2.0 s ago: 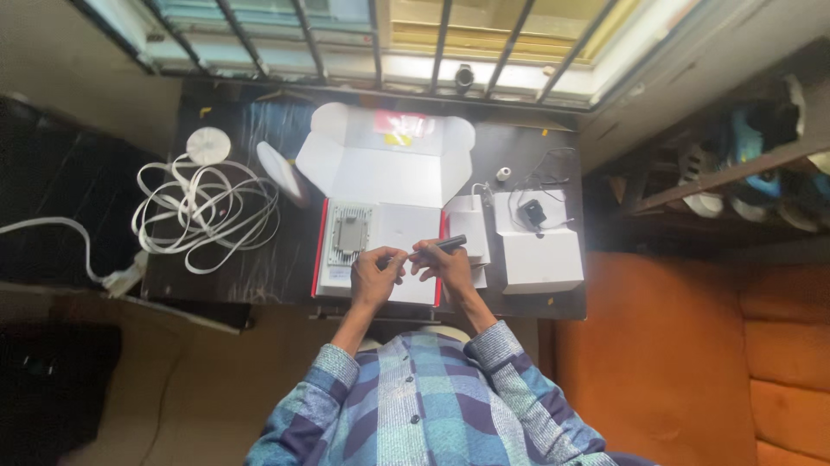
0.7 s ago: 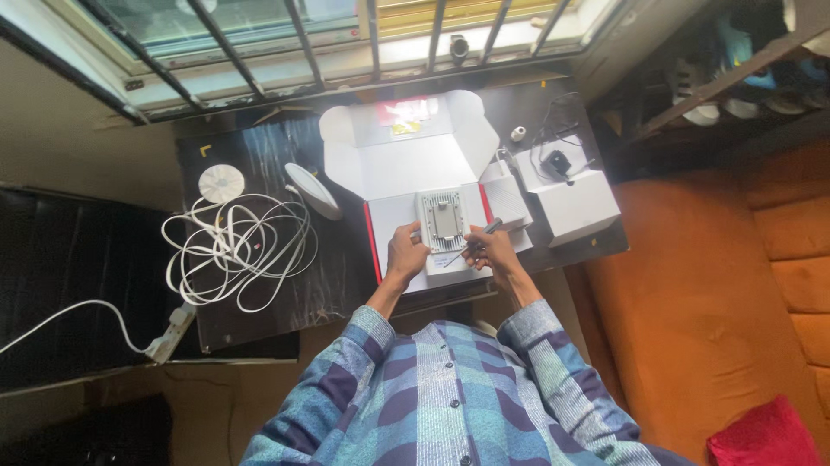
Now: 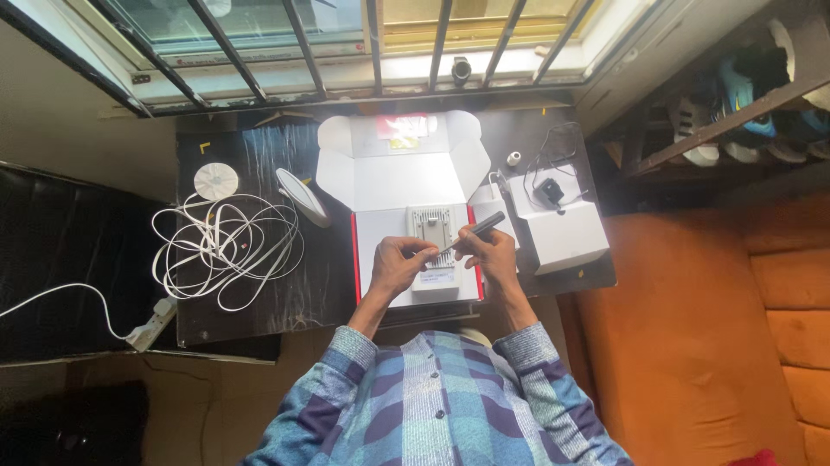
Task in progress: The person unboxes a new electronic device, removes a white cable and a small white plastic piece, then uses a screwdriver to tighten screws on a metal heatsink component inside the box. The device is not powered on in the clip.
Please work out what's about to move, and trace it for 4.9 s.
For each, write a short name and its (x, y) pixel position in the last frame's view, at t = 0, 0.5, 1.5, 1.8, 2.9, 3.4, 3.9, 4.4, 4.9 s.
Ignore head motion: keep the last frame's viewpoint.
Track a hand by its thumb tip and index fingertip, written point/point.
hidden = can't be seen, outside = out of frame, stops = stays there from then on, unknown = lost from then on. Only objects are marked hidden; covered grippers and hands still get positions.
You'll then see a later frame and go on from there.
black-handled screwdriver: (472, 232) (476, 227) (479, 237) (477, 237) (458, 243) (446, 248) stops
left hand: (435, 249)/(436, 247) (440, 246)/(439, 246) (436, 257)/(439, 243) (435, 258)/(439, 244) (439, 255)/(445, 249) (433, 271)/(432, 234) stops
right hand: (462, 233)/(461, 232) (463, 227)/(459, 232) (470, 237)/(473, 233) (467, 238)/(470, 233) (446, 240)/(459, 233) (447, 242)/(463, 251) (451, 254)/(453, 248) (438, 244)/(454, 241) (445, 254)/(440, 221)

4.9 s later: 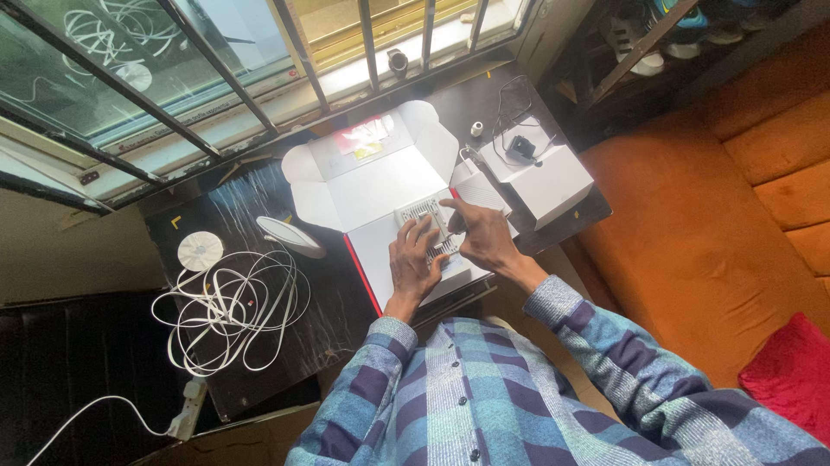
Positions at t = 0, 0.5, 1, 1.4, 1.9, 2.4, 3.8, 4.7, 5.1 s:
black-handled screwdriver: (454, 229) (458, 223) (462, 214) (458, 215) (461, 217) (458, 221) (454, 232) (460, 208) (465, 197)
left hand: (446, 260)/(438, 233) (446, 257)/(440, 231) (449, 252)/(440, 227) (448, 250)/(439, 225) (448, 250)/(440, 227) (448, 254)/(439, 227) (446, 267)/(437, 240) (449, 237)/(444, 222) (448, 236)/(441, 224)
right hand: (459, 235)/(443, 205) (460, 224)/(450, 196) (456, 215)/(451, 186) (450, 216)/(454, 188) (451, 215)/(451, 189) (453, 215)/(456, 190) (450, 226)/(459, 199) (458, 215)/(455, 202) (461, 203)/(462, 196)

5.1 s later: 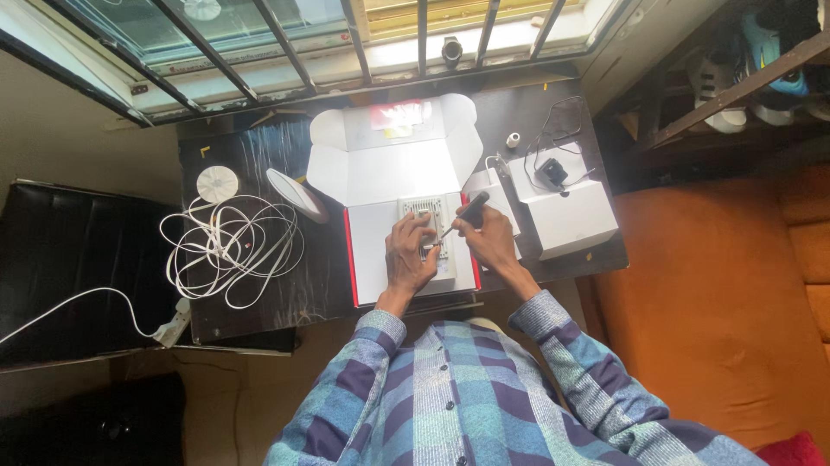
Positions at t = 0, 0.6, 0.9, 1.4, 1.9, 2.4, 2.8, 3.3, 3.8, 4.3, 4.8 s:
black-handled screwdriver: (463, 217) (468, 223) (470, 223) (473, 227) (480, 225) (493, 232) (479, 232) (444, 234) (478, 253) (528, 258) (565, 238)
left hand: (436, 251)/(433, 236) (438, 252)/(434, 237) (439, 253)/(435, 238) (438, 254)/(437, 240) (441, 249)/(440, 244) (443, 245)/(441, 240) (408, 240)/(405, 238) (371, 249)/(366, 248) (453, 243)/(455, 241) (504, 255)/(504, 249) (514, 262)/(491, 231)
right hand: (456, 222)/(461, 215) (460, 227)/(463, 220) (462, 227)/(465, 222) (464, 230)/(466, 226) (468, 229)/(469, 225) (485, 233)/(485, 230) (474, 230)/(466, 236) (437, 233)/(432, 234) (466, 243)/(461, 254) (514, 253)/(508, 260) (551, 234)/(544, 235)

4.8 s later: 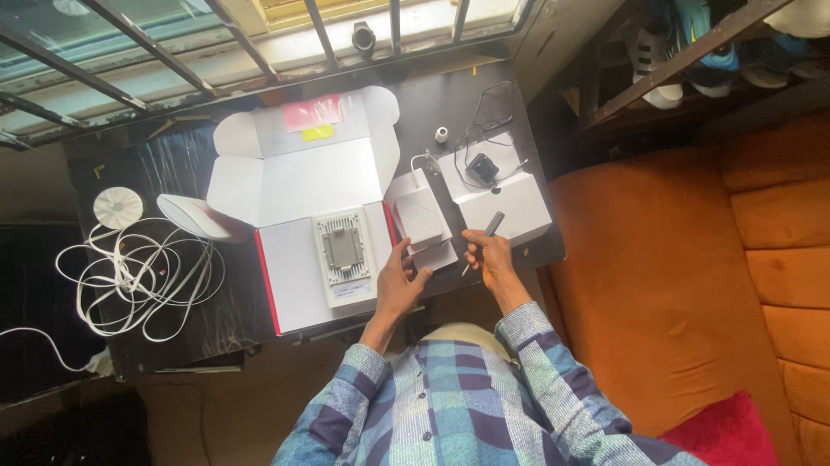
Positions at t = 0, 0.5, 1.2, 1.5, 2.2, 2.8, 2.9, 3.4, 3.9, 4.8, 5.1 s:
black-handled screwdriver: (485, 237) (474, 183) (500, 196) (436, 213) (365, 248) (337, 255) (339, 254) (340, 254) (326, 258) (311, 259) (311, 252)
left hand: (430, 270)/(407, 238) (424, 252)/(412, 233) (426, 247)/(423, 239) (410, 246)/(413, 243) (328, 265)/(329, 257) (316, 270)/(321, 257) (316, 271)/(322, 257) (316, 272)/(323, 257) (316, 269)/(316, 255) (319, 257)/(316, 252) (321, 255)/(317, 253)
right hand: (470, 234)/(465, 234) (464, 188)/(469, 189) (498, 187)/(482, 189) (429, 213)/(417, 214) (352, 250)/(356, 244) (325, 255)/(335, 248) (328, 255)/(336, 248) (327, 255)/(335, 247) (306, 261)/(323, 259) (307, 267)/(299, 262) (295, 257)/(320, 247)

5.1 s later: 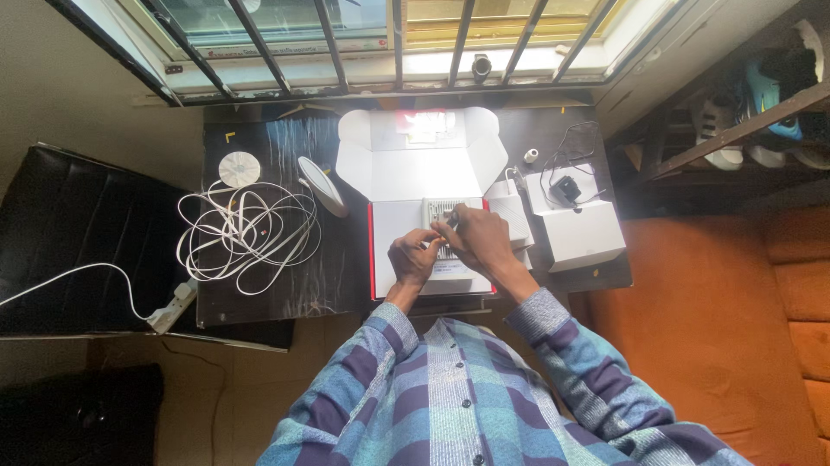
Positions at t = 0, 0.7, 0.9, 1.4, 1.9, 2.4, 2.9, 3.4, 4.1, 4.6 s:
left hand: (443, 238)/(438, 236) (440, 256)/(429, 238) stops
right hand: (435, 229)/(456, 225) (438, 239)/(452, 217) (443, 225)/(451, 217) (447, 239)/(442, 204) (453, 234)/(452, 194) (448, 228)/(456, 193) (437, 224)/(448, 215) (440, 231)/(449, 199) (442, 225)/(452, 194) (441, 231)/(439, 221)

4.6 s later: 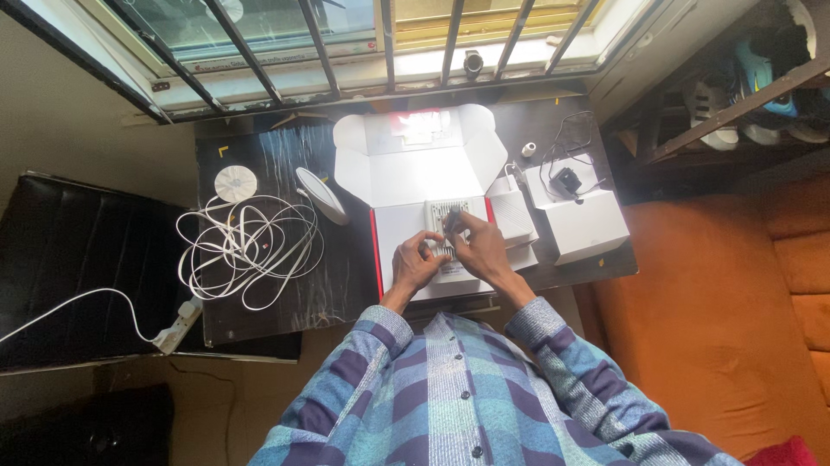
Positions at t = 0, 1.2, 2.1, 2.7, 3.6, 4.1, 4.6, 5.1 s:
black-handled screwdriver: (450, 227) (482, 234) stops
left hand: (449, 258)/(442, 242) (443, 250)/(441, 247) (437, 258)/(425, 251) (438, 259)/(427, 253) (435, 254)/(429, 250) (463, 234)/(461, 229) (477, 231)/(471, 230) (470, 231)/(465, 226)
right hand: (450, 232)/(447, 222) (478, 239)/(490, 231) (442, 247)/(446, 246) (444, 248)/(445, 244) (472, 238)/(469, 238) (555, 211)/(557, 212) (562, 200)/(560, 198) (512, 225)/(516, 226)

